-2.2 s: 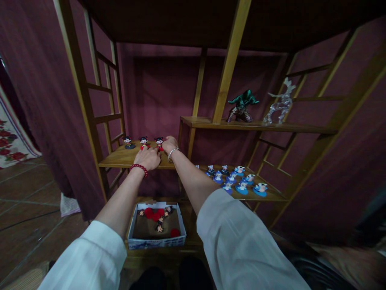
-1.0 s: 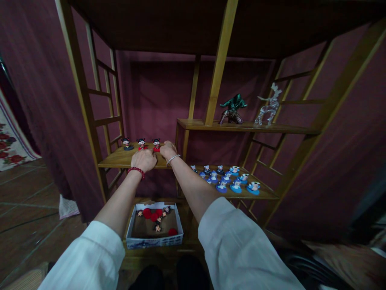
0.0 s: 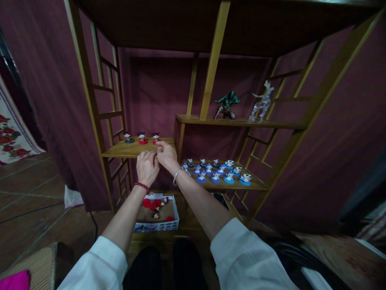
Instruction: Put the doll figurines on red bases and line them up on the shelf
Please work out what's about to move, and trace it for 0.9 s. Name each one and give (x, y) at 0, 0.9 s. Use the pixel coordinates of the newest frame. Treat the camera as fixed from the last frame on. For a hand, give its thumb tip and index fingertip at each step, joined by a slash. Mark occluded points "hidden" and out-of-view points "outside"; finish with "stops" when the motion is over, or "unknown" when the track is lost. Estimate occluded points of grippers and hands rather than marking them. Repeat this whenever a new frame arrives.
left hand: (156, 158)/(158, 153) (160, 173)/(161, 165)
right hand: (160, 150)/(156, 144) (162, 170)/(152, 162)

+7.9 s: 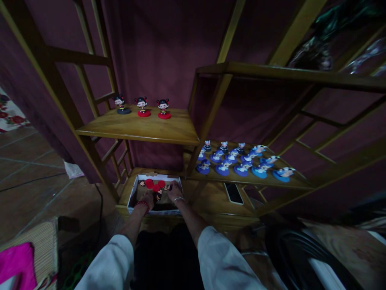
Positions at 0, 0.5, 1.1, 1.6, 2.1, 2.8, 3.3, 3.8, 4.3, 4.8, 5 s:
doll figurine with black hair buns: (168, 188) (166, 189) (167, 192) (164, 193) (162, 192) (160, 195) (161, 200) (162, 204) (161, 204) (160, 202) (158, 204)
round red base: hidden hidden (159, 197) (157, 202) (154, 201) (150, 206) (151, 211) stops
right hand: (171, 188)/(170, 185) (167, 189)/(167, 183) (170, 189)/(169, 180) (167, 189)/(167, 180) (163, 192)/(163, 178) (161, 199)/(158, 180) (160, 211)/(158, 181) (163, 215)/(159, 183) (161, 214)/(155, 183) (160, 214)/(154, 184) (158, 213)/(152, 184)

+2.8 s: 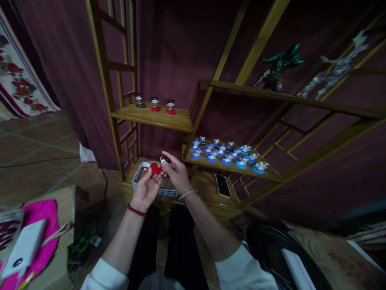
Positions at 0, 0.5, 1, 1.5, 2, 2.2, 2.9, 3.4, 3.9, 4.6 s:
right hand: (164, 162)/(163, 152) (163, 166)/(163, 151) (165, 167)/(164, 151) (164, 165)/(162, 150) (163, 165)/(161, 151) (162, 165)/(159, 151) (160, 166)/(160, 153) (160, 167)/(158, 154) (160, 169)/(158, 156) (155, 171)/(152, 157)

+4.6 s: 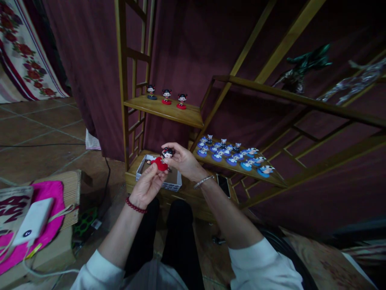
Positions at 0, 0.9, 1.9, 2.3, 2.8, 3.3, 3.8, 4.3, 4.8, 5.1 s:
doll figurine with black hair buns: (166, 155) (163, 159) (161, 155) (159, 156) (158, 157) (159, 151) (159, 150) (162, 150) stops
left hand: (158, 164)/(162, 161) (154, 166)/(159, 163) (152, 164)/(155, 160) (152, 165)/(154, 161) (153, 166)/(155, 160) (153, 162)/(156, 156) stops
right hand: (165, 161)/(163, 148) (163, 165)/(156, 153) (158, 163)/(155, 149) (156, 163)/(154, 151) (156, 163)/(153, 152) (157, 154)/(156, 141) (158, 157)/(156, 143) (159, 156)/(158, 145) (163, 156)/(160, 143) (163, 157)/(160, 144)

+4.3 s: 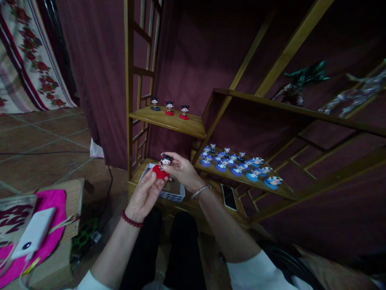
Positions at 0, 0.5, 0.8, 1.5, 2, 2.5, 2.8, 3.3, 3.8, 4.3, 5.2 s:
doll figurine with black hair buns: (165, 162) (166, 164) (167, 163) (167, 164) (166, 167) (164, 169) (164, 170) (164, 171) (163, 172) (164, 171) (163, 168)
round red base: (160, 172) (161, 173) (161, 173) (162, 174) (162, 175) (161, 178) (162, 180) (162, 181) (161, 182) (160, 181) (161, 178)
left hand: (157, 174)/(160, 167) (159, 175)/(161, 167) (160, 175)/(161, 169) (161, 176)/(161, 170) (161, 176)/(162, 171) (158, 178)/(161, 171) (160, 179)/(162, 172) (160, 180)/(163, 173) (159, 180)/(161, 174) (161, 181)/(159, 175) (158, 177)/(160, 170)
right hand: (162, 168)/(161, 156) (166, 168)/(163, 154) (166, 169)/(163, 155) (165, 171)/(161, 156) (163, 174)/(159, 160) (163, 176)/(157, 164) (164, 178)/(157, 165) (163, 179)/(156, 169) (162, 181)/(157, 171) (159, 179)/(158, 170) (162, 175)/(157, 165)

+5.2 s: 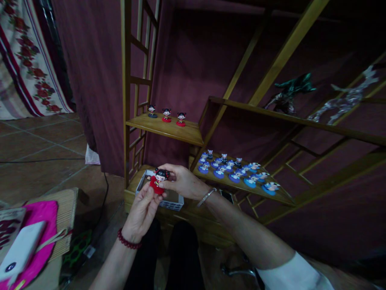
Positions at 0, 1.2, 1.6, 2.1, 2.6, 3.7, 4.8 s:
doll figurine with black hair buns: (160, 177) (154, 165) (154, 158) (156, 147) (151, 134) (150, 115) (153, 114)
round red base: (157, 188) (153, 175) (154, 169) (155, 158) (151, 143) (150, 124) (153, 122)
left hand: (155, 187)/(157, 180) (150, 176)/(154, 171) (150, 169)/(154, 166) (151, 158)/(151, 157) (146, 144)/(146, 142) (145, 136)/(143, 125) (150, 134)/(153, 123)
right hand: (159, 186)/(154, 174) (154, 183)/(150, 165) (151, 178)/(150, 165) (151, 165)/(151, 154) (148, 152)/(148, 141) (145, 129)/(147, 124) (148, 128)/(150, 120)

